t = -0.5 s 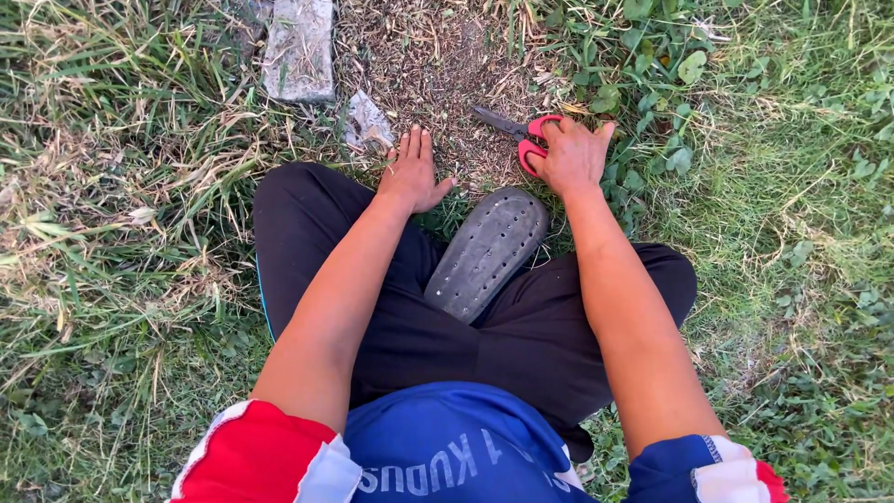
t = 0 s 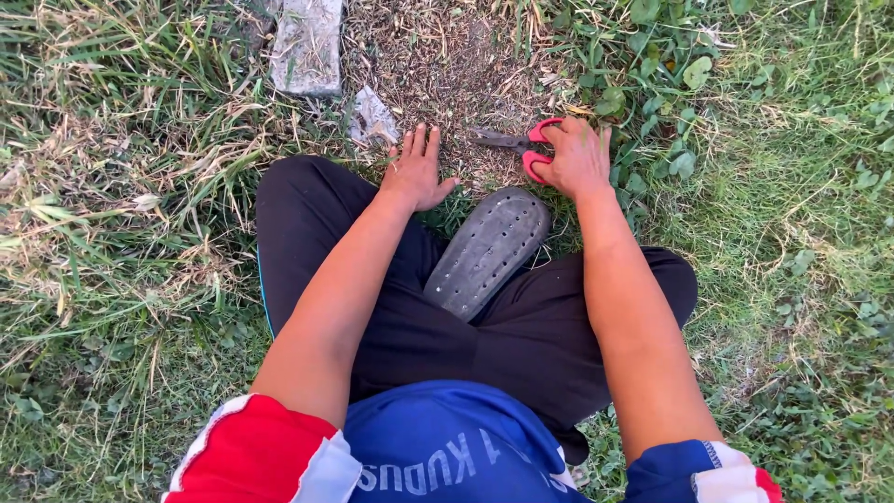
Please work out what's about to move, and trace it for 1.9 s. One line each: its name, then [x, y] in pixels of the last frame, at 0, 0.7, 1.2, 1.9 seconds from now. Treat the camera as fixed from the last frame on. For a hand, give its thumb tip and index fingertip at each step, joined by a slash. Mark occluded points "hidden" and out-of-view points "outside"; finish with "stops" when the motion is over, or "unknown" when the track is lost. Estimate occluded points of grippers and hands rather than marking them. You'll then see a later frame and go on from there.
right hand: [533, 163]/[544, 135] [515, 166]/[529, 142] [515, 170]/[531, 145] [520, 162]/[534, 142]

